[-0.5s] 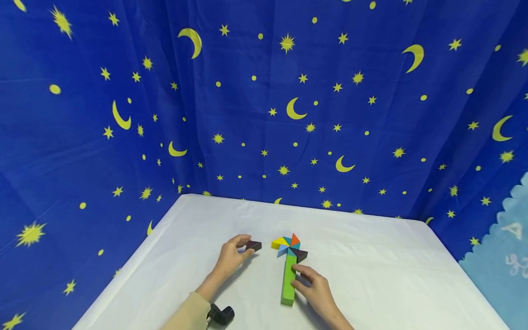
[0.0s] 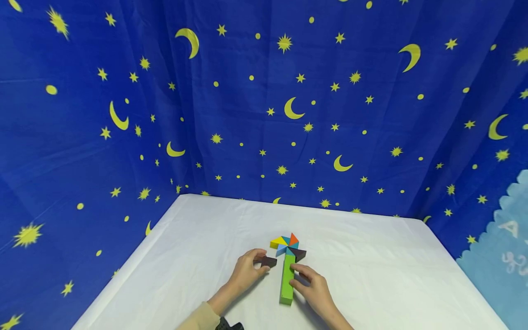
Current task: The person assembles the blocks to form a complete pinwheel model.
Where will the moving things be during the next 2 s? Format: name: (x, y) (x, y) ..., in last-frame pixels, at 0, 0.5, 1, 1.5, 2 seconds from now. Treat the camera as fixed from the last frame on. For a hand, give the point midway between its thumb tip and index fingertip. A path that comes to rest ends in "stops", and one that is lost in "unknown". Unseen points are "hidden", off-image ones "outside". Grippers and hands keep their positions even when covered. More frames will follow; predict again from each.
dark brown triangular block: (269, 262) (268, 263) (274, 261) (275, 259) (279, 255)
left hand: (266, 260) (262, 261) (271, 260) (270, 259) (278, 258)

